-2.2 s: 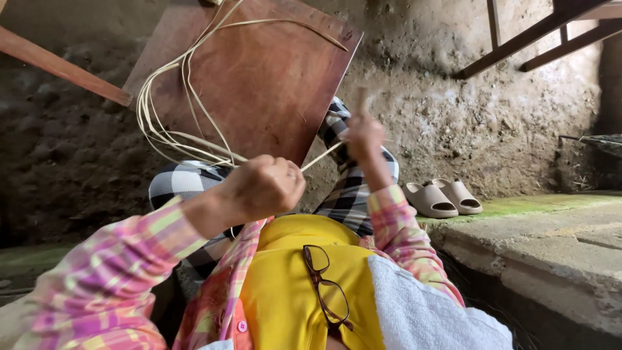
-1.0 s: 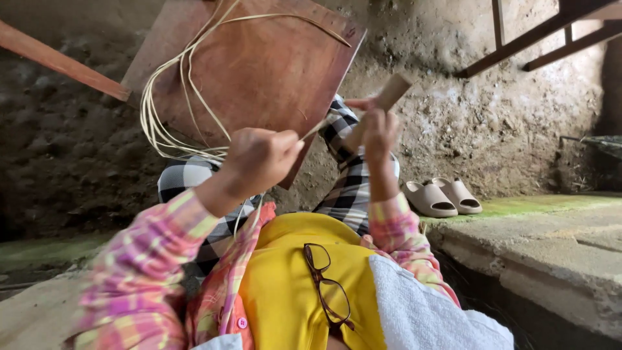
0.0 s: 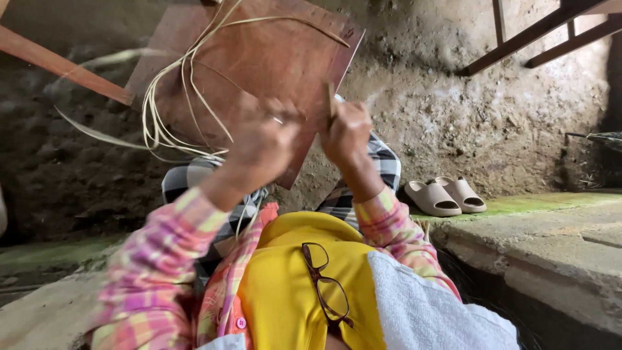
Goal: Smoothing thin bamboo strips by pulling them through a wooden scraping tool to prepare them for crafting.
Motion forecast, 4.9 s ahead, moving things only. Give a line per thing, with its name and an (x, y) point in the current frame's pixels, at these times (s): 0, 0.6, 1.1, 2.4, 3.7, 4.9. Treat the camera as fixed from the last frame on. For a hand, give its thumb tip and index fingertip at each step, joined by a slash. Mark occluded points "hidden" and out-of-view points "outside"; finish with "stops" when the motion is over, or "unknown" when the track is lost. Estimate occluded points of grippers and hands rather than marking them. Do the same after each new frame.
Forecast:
flat wooden scraping tool: (329, 109) (385, 93) (328, 125) (422, 112) (318, 130) (312, 112)
single thin bamboo strip: (282, 121) (307, 138) (301, 147) (327, 164) (297, 149) (306, 159)
left hand: (294, 139)/(289, 115) (276, 154)/(262, 163) (306, 154)/(296, 162) (304, 178)/(310, 185) (301, 156)/(297, 168) (295, 171)/(301, 174)
right hand: (327, 109)/(329, 114) (372, 94)/(376, 103) (318, 127)/(313, 143) (413, 101)/(393, 113) (305, 133)/(313, 144) (305, 125)/(314, 128)

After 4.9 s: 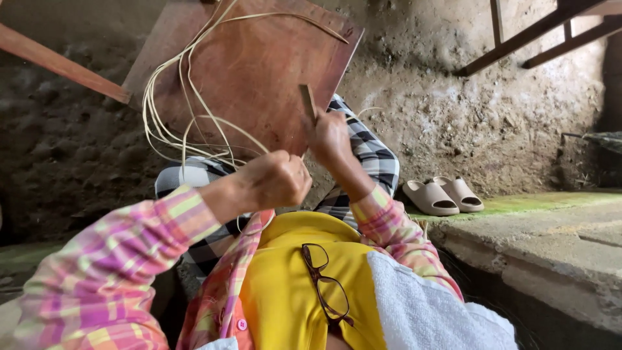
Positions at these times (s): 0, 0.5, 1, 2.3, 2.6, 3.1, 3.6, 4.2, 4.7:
flat wooden scraping tool: (310, 109) (377, 99) (351, 110) (347, 105) (379, 108) (426, 114) (360, 153) (419, 106) (349, 133)
single thin bamboo strip: (303, 156) (314, 130) (316, 143) (308, 159) (308, 154) (297, 142) (322, 163) (316, 201) (262, 148)
left hand: (293, 168)/(299, 171) (285, 151)/(278, 158) (303, 154)/(298, 160) (275, 181)/(282, 183) (241, 175)/(247, 180) (229, 185)/(228, 199) (307, 180)/(318, 173) (230, 269)/(241, 262) (307, 177)/(306, 174)
right hand: (302, 122)/(311, 125) (365, 99)/(353, 104) (344, 107)/(333, 116) (335, 108)/(338, 123) (372, 109)/(368, 120) (417, 115)/(402, 121) (350, 140)/(329, 152) (412, 103)/(400, 107) (336, 126)/(329, 136)

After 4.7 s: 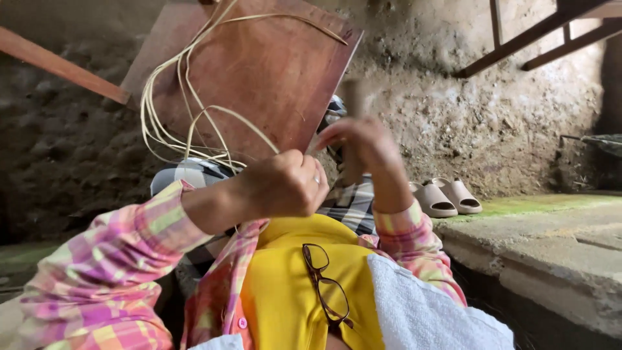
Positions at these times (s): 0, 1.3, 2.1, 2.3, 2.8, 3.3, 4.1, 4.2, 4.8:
flat wooden scraping tool: (353, 131) (392, 146) (421, 123) (409, 119) (387, 108) (355, 78) (357, 123) (366, 121) (425, 109)
bundle of thin bamboo strips: (159, 80) (159, 80) (159, 80) (180, 64) (174, 53) (273, 96) (321, 140) (320, 135) (309, 97)
single thin bamboo strip: (267, 143) (342, 156) (313, 98) hidden hidden hidden hidden hidden hidden
left hand: (311, 173)/(310, 170) (328, 158)/(333, 155) (193, 16)/outside (172, 38)/(176, 45) (190, 42)/(188, 40) (325, 82)/(330, 70) (293, 129)/(308, 126) (286, 132)/(287, 129) (211, 90)/(223, 89)
right hand: (340, 123)/(333, 134) (382, 129)/(351, 141) (414, 119)/(408, 121) (403, 117)/(396, 121) (374, 107)/(369, 112) (324, 108)/(333, 68) (330, 136)/(329, 128) (347, 135)/(345, 125) (407, 121)/(406, 119)

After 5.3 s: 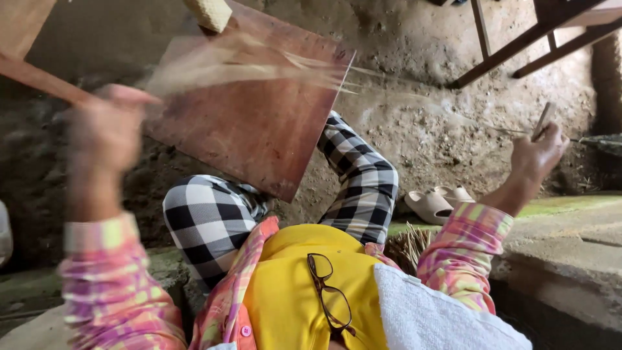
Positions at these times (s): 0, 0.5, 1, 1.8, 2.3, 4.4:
flat wooden scraping tool: (540, 126) (356, 139) (315, 133) (441, 113) (344, 132) (467, 130)
bundle of thin bamboo strips: (282, 71) (330, 146) (341, 123) (316, 118) (319, 139) (352, 178)
left hand: (131, 106)/(143, 101) (296, 150)/(303, 149) (274, 150)/(279, 155) (214, 139)/(203, 144) (274, 148)/(276, 158) (265, 163)/(275, 147)
right hand: (516, 136)/(535, 125) (353, 136)/(331, 128) (297, 137)/(303, 146) (429, 109)/(424, 110) (327, 129)/(313, 132) (469, 118)/(454, 117)

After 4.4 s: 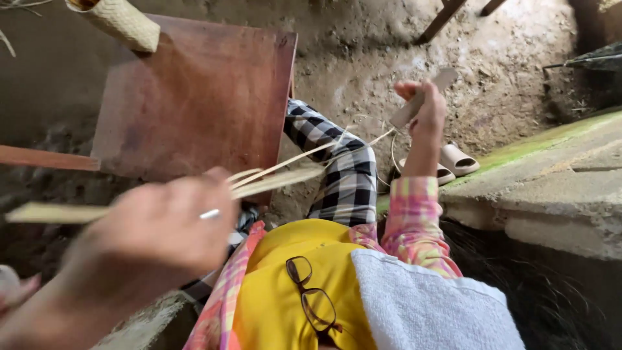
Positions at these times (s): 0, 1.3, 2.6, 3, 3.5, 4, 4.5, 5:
flat wooden scraping tool: (423, 98) (420, 82) (358, 83) (276, 153) (346, 106) (378, 110) (290, 141) (370, 99)
bundle of thin bamboo strips: (277, 179) (254, 179) (192, 113) (275, 124) (267, 142) (246, 140) (269, 138) (229, 107)
left hand: (194, 183)/(200, 164) (94, 224)/(110, 212) (61, 303)/(25, 263) (271, 177)/(276, 143) (232, 160)/(222, 158) (213, 133)/(203, 146) (257, 137)/(258, 134) (78, 96)/(81, 115)
right hand: (422, 86)/(407, 88) (407, 82)/(420, 71) (348, 75)/(352, 91) (269, 152)/(274, 155) (333, 102)/(343, 115) (369, 96)/(352, 106) (267, 109)/(269, 121) (366, 92)/(366, 96)

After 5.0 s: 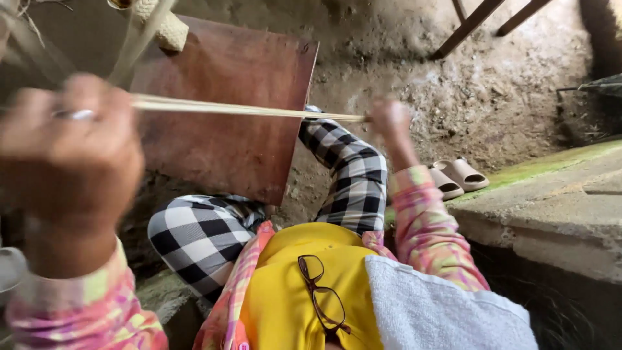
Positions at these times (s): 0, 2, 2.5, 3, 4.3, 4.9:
flat wooden scraping tool: (379, 109) (424, 140) (459, 107) hidden (391, 25) (334, 65)
bundle of thin bamboo strips: (243, 110) (224, 226) (263, 143) (225, 141) (164, 101) (165, 82)
right hand: (376, 102)/(375, 106) (419, 135)/(417, 144) (445, 101)/(438, 105) (372, 174)/(382, 102) (379, 37)/(379, 35) (325, 59)/(324, 52)

